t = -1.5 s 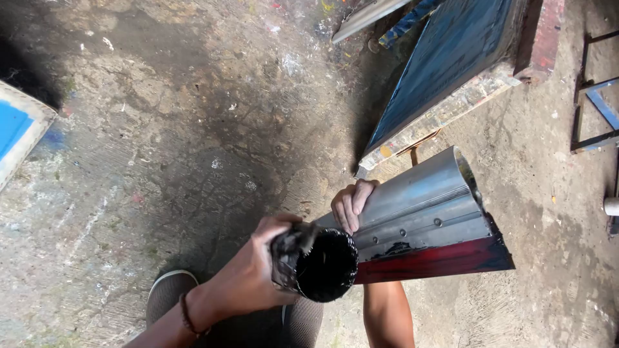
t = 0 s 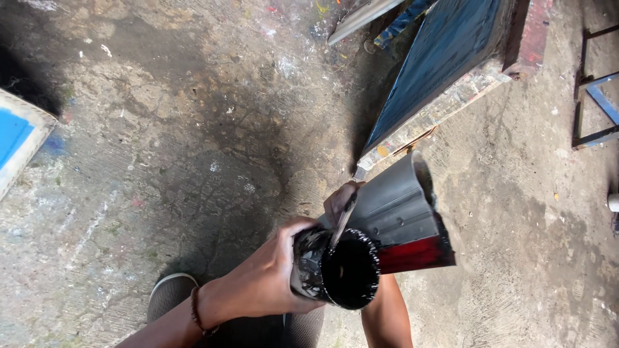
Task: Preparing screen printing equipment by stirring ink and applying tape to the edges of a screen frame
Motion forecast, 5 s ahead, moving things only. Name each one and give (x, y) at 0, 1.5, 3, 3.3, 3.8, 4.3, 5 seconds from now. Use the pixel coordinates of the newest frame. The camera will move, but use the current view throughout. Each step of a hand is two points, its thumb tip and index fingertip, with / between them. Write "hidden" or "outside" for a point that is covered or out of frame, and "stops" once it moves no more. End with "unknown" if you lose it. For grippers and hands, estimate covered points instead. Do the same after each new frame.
cup of black ink: (337, 268) (320, 243) (248, 227) (264, 226) (269, 223) (286, 229) (248, 198)
aluminium squeegee with red blade: (399, 220) (404, 220) (428, 205) (427, 215) (430, 227) (409, 229) (388, 186)
flat ink-stained stirring stick: (341, 224) (309, 280) (195, 198) (221, 193) (229, 188) (237, 182) (137, 178)
left hand: (328, 298)/(313, 222) (310, 272)/(288, 221) (263, 257)/(218, 216) (273, 258)/(237, 213) (277, 255)/(240, 206) (291, 270)/(250, 203) (268, 242)/(159, 195)
right hand: (375, 199)/(350, 222) (368, 204)/(338, 209) (456, 229)/(467, 206) (469, 246)/(477, 200) (444, 259)/(467, 228) (381, 236)/(405, 220) (388, 211)/(389, 214)

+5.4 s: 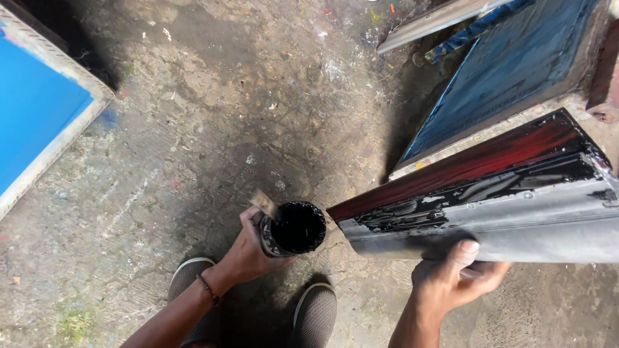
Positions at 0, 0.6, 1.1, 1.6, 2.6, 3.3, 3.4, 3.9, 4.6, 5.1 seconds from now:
cup of black ink: (293, 229) (317, 216) (319, 146) (325, 197) (318, 175) (297, 242) (298, 243) (305, 246) (314, 242) (318, 206)
aluminium squeegee with red blade: (488, 201) (448, 206) (406, 208) (418, 204) (398, 213) (465, 180) (464, 178) (464, 173) (427, 177) (397, 189)
flat ink-stained stirring stick: (266, 205) (288, 171) (213, 51) (279, 127) (258, 97) (276, 294) (279, 298) (295, 307) (315, 309) (329, 285)
left hand: (292, 260)/(261, 207) (321, 253)/(287, 188) (329, 205)/(257, 120) (328, 245)/(289, 166) (323, 228)/(273, 151) (295, 258)/(275, 229) (294, 259)/(278, 230) (285, 271)/(289, 241) (291, 237)/(301, 235) (306, 218)/(297, 197)
right hand: (472, 246)/(503, 228) (417, 242)/(431, 233) (398, 237)/(412, 235) (405, 239)/(416, 239) (385, 238)/(400, 233) (457, 219)/(467, 228) (456, 213)/(470, 218) (461, 210)/(475, 219) (409, 213)/(431, 216) (384, 224)/(403, 224)

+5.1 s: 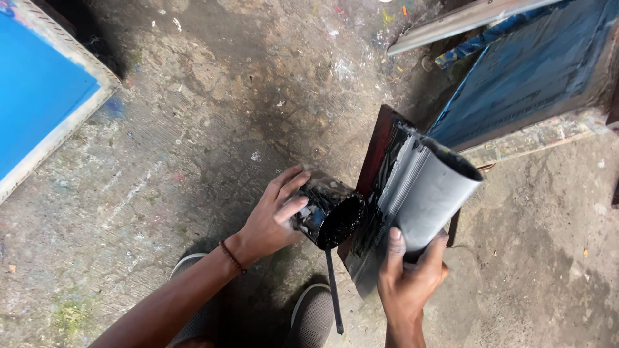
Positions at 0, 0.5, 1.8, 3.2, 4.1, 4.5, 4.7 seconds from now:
cup of black ink: (327, 210) (322, 167) (305, 234) (326, 201) (348, 229) (322, 242) (322, 243)
aluminium squeegee with red blade: (408, 198) (385, 205) (488, 245) (428, 215) (441, 227) (462, 218) (466, 221)
flat ink-stained stirring stick: (334, 290) (338, 249) (279, 214) (249, 155) (301, 176) (297, 205) (304, 210)
left hand: (312, 220)/(307, 200) (317, 184)/(296, 151) (305, 263)/(280, 214) (337, 248)/(284, 188) (348, 272)/(313, 197) (318, 278)/(294, 214) (318, 278)/(298, 218)
right hand: (394, 233)/(412, 234) (379, 238)/(395, 234) (482, 286)/(520, 273) (410, 247)/(422, 239) (411, 257)/(421, 259) (438, 259)/(466, 243) (441, 260)/(470, 247)

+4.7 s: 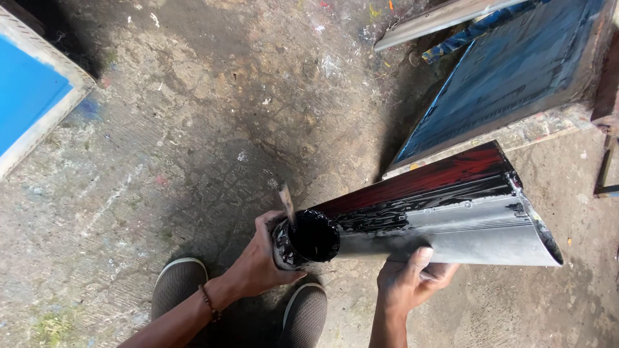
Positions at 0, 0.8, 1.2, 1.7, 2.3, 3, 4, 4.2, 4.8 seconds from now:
cup of black ink: (307, 240) (344, 215) (259, 179) (216, 192) (203, 198) (192, 182) (192, 209) stops
aluminium squeegee with red blade: (447, 213) (417, 227) (384, 205) (369, 181) (393, 107) (372, 31) outside outside outside
flat ink-stained stirring stick: (288, 207) (297, 152) (142, 121) (130, 154) (121, 164) (109, 143) (114, 178) (119, 178) (125, 176)
left hand: (304, 275)/(282, 215) (342, 263)/(302, 179) (285, 228)/(214, 161) (238, 226)/(176, 180) (224, 228)/(164, 187) (209, 215)/(148, 166) (208, 235)/(159, 200) (210, 236)/(147, 197) (212, 271)/(210, 236)
right hand: (424, 252)/(451, 238) (379, 255)/(384, 256) (383, 236)/(393, 217) (371, 207)/(372, 196) (385, 145)/(406, 131) (371, 82)/(387, 81) (420, 7)/(438, 12) (412, 11)/(430, 18) (416, 12)/(426, 24)

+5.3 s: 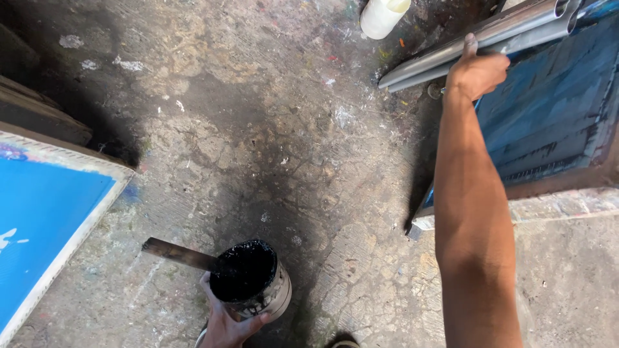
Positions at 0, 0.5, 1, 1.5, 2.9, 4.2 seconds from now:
cup of black ink: (251, 280) (257, 269) (256, 275) (255, 279) (260, 303) (264, 277)
aluminium squeegee with red blade: (469, 46) (350, 152) stops
flat ink-stained stirring stick: (186, 257) (196, 228) (267, 213) (277, 228) hidden (302, 294)
left hand: (265, 343)/(266, 309) (268, 310)/(225, 252) (214, 290)/(239, 252) (217, 271)/(254, 262) (251, 275)/(273, 295) (230, 258)/(244, 250)
right hand: (468, 38)/(470, 61) (400, 54)/(404, 23) (315, 228)/(213, 267) (308, 293)/(241, 282) outside (330, 298)/(335, 305)

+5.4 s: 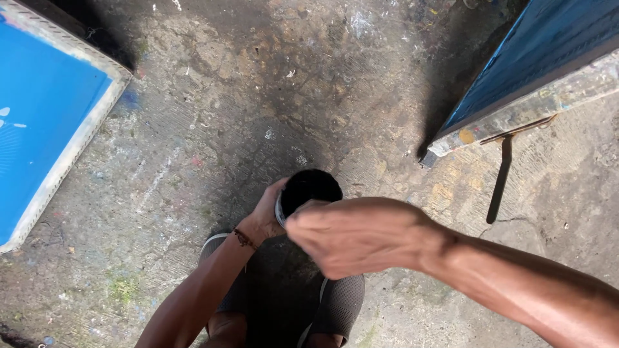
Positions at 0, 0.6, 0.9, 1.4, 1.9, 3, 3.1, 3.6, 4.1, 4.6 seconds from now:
cup of black ink: (308, 194) (308, 185) (307, 178) (286, 159) (298, 165) (268, 157) (276, 162) (275, 165) (280, 164) (285, 169)
flat ink-stained stirring stick: hidden (341, 181) (326, 183) (331, 203) (325, 186) (342, 191) (337, 181) (357, 182) (317, 191) (337, 180)
left hand: (295, 175)/(313, 187) (282, 158)/(296, 158) (280, 160)/(294, 157) (254, 146)/(266, 140) (261, 149)/(275, 144) (238, 148)/(246, 139) (245, 150)/(256, 141) (243, 153)/(256, 147) (251, 156)/(268, 155) (252, 157)/(268, 150)
right hand: (319, 223)/(333, 226) (380, 189)/(383, 201) (355, 196)/(359, 201) (378, 220)/(369, 209) (358, 205)/(339, 185) (397, 222)/(388, 214) (376, 208)/(381, 209) (397, 208)/(396, 195) (371, 212)/(348, 194) (377, 206)/(379, 202)

